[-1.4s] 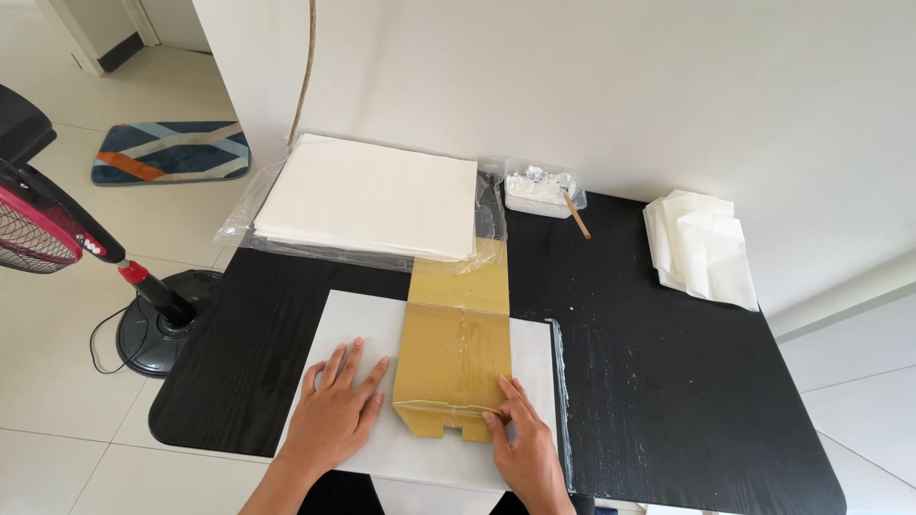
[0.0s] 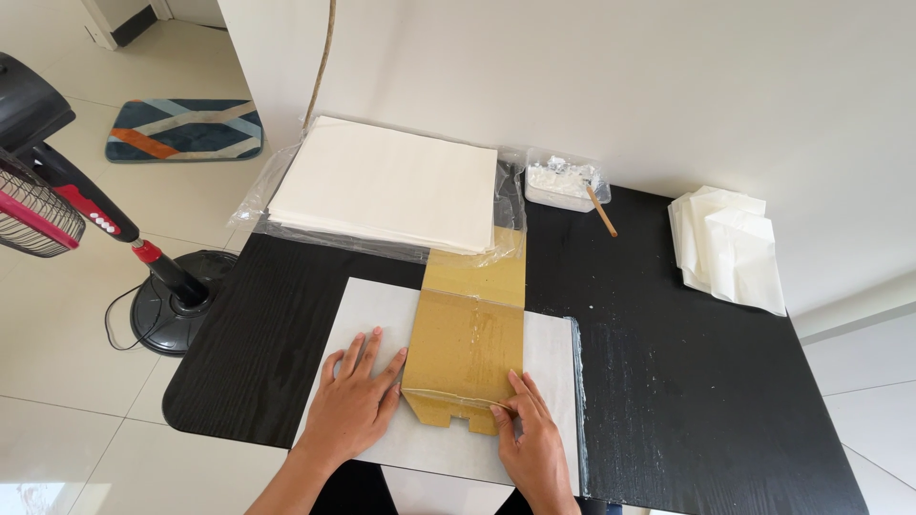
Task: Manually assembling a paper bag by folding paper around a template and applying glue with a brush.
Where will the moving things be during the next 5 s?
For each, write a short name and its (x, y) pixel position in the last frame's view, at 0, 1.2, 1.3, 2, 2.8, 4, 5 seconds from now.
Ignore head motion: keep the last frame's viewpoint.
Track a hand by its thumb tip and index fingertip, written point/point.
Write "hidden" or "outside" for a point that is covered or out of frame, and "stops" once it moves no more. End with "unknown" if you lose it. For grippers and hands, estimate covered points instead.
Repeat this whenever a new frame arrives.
white paper sheet: (441, 383) (438, 380) (440, 379) (441, 380) (469, 396) (480, 393) (482, 388)
yellow cardboard template: (468, 336) (467, 334) (468, 333) (467, 335) (473, 333) (491, 327) (491, 327)
left hand: (396, 389)/(403, 352) (395, 388)/(400, 347) (396, 387)/(401, 347) (359, 400)/(323, 356) (392, 353)/(401, 337) (469, 359)/(459, 310) (457, 341)/(445, 300)
right hand: (495, 411)/(498, 415) (496, 412)/(499, 416) (497, 411)/(499, 417) (494, 413)/(497, 428) (482, 424)/(503, 375) (475, 438)/(489, 398) (498, 431)/(490, 410)

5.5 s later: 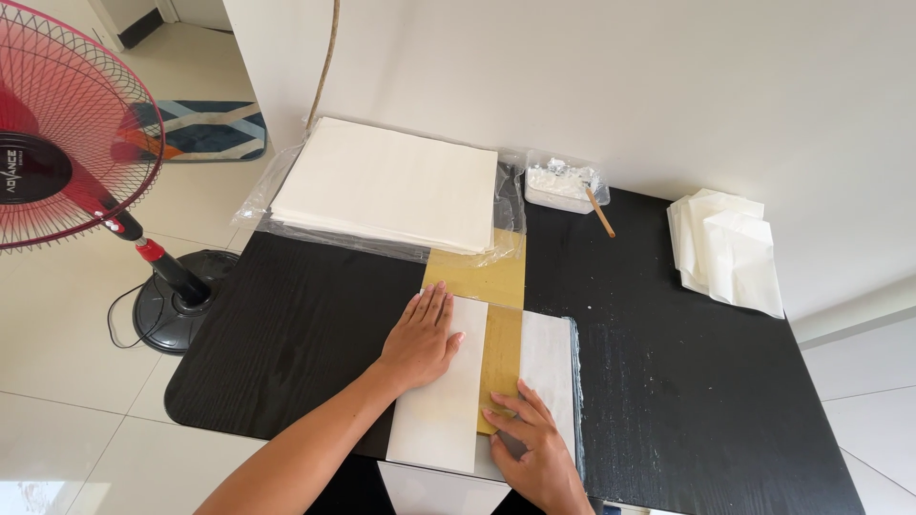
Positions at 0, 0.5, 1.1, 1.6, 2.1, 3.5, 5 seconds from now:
white paper sheet: (482, 386) (480, 386) (479, 391) (478, 390) (480, 389) (471, 387) (461, 384)
left hand: (462, 333)/(450, 295) (464, 335)/(453, 295) (423, 501)/(405, 415) (405, 429)/(416, 388) (477, 385)/(470, 332) (483, 399)/(474, 326) (475, 405)/(484, 322)
right hand: (497, 436)/(483, 414) (470, 379)/(506, 386) (467, 383)/(506, 382) (465, 384)/(509, 383) (476, 379)/(496, 390) (512, 327)/(518, 341) (500, 447)/(509, 379)

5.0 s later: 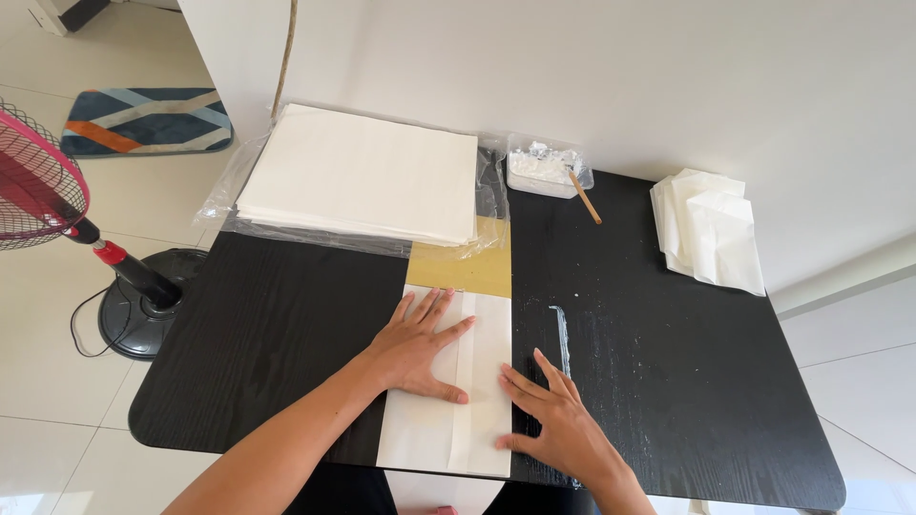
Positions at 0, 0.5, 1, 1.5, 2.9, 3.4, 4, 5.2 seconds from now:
white paper sheet: (452, 382) (454, 379) (455, 380) (454, 377) (472, 387) (473, 391) (473, 383) (473, 383)
wooden glue brush: (585, 197) (585, 197) (585, 197) (585, 197) (585, 197) (585, 197) (621, 180) (682, 365)
left hand: (469, 404)/(474, 317) (470, 404)/(473, 314) (479, 408)/(472, 319) (462, 381)/(474, 314) (455, 349)/(454, 303) (460, 351)/(456, 305) (465, 356)/(462, 306) (456, 349)/(454, 302)
right hand: (495, 444)/(502, 374) (503, 430)/(507, 376) (510, 338)/(507, 311) (499, 483)/(506, 382) (559, 445)/(568, 426) (608, 391)/(624, 370) (615, 177)/(614, 172) (727, 389)/(711, 379)

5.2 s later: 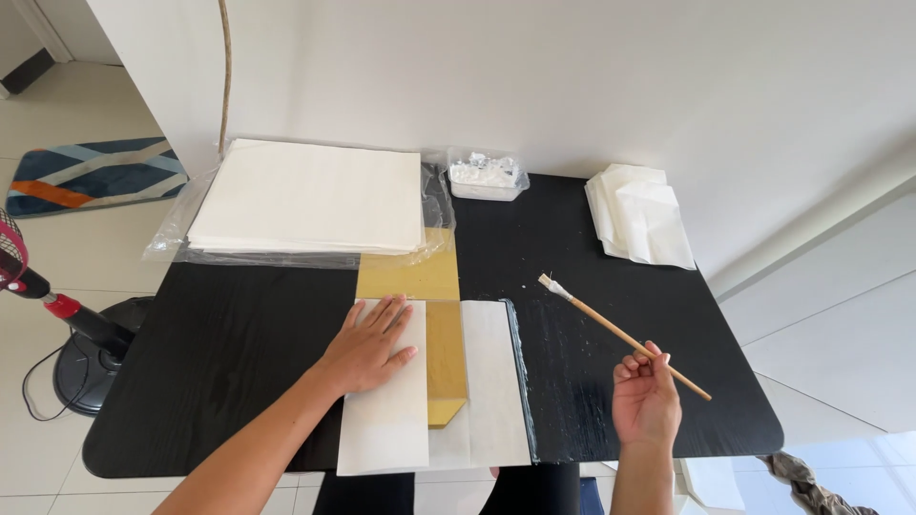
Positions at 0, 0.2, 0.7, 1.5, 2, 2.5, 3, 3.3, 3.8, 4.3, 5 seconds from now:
wooden glue brush: (624, 336) (621, 345) (629, 306) (604, 298) (584, 310) (582, 313) (601, 275) (584, 275) (604, 296) (613, 295) (611, 274)
left hand: (415, 349)/(411, 306) (413, 346)/(411, 306) (469, 317)/(469, 304) (471, 323)/(480, 315) (471, 323)/(481, 312) (473, 323)/(482, 311) (475, 322)/(484, 311) (474, 321)/(487, 312) (475, 320)/(486, 311) (474, 321)/(487, 310) (481, 329)/(486, 316)
right hand: (665, 353)/(650, 345) (670, 360)/(651, 354) (672, 307)/(645, 296) (574, 291)/(557, 290) (548, 298)/(540, 302) (547, 304)/(536, 311) (570, 267)/(561, 264) (581, 268)/(568, 266) (578, 275)/(576, 271) (566, 276)/(576, 267) (562, 283)/(568, 279)

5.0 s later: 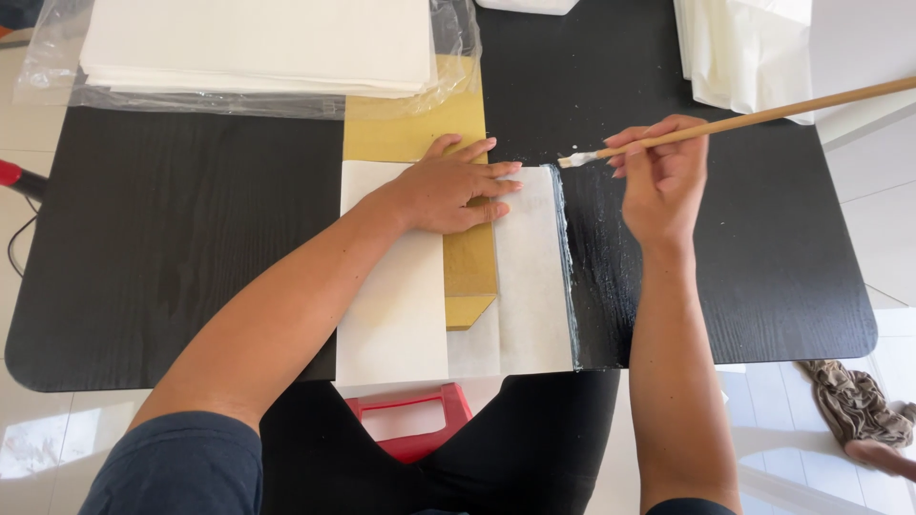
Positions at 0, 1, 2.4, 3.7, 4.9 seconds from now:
wooden glue brush: (730, 124) (714, 149) (718, 145) (702, 205) (757, 321)
left hand: (511, 207)/(517, 188) (515, 209)/(518, 191) (518, 206)/(519, 193) (513, 245)/(517, 192) (511, 245)/(515, 193)
right hand: (638, 140)/(653, 133) (609, 171)/(618, 169) (613, 175)/(623, 169) (598, 205)/(617, 201) (636, 278)/(644, 275)

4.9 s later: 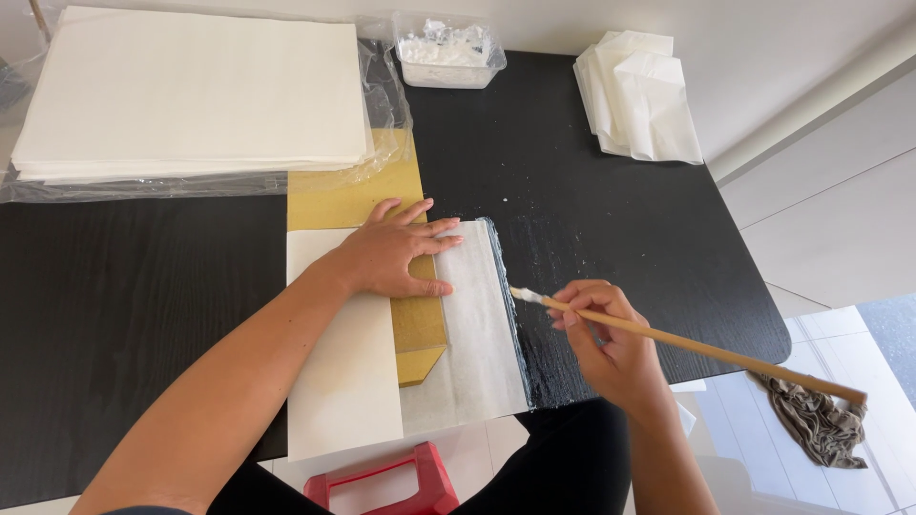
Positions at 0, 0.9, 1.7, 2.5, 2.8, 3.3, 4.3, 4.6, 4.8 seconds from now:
wooden glue brush: (673, 340) (660, 356) (641, 358) (645, 358) (642, 359) (652, 366) (676, 376) (698, 414) (695, 411)
left hand: (454, 293)/(455, 244) (453, 285)/(462, 241) (452, 279)/(463, 240) stops
right hand: (567, 313)/(574, 309) (593, 342)/(592, 346) (613, 339)/(621, 341) (620, 344)/(628, 343) (620, 343)/(627, 342) (613, 342)/(624, 340) (561, 365)/(573, 372) (576, 408)/(588, 415) (593, 402)/(591, 396)

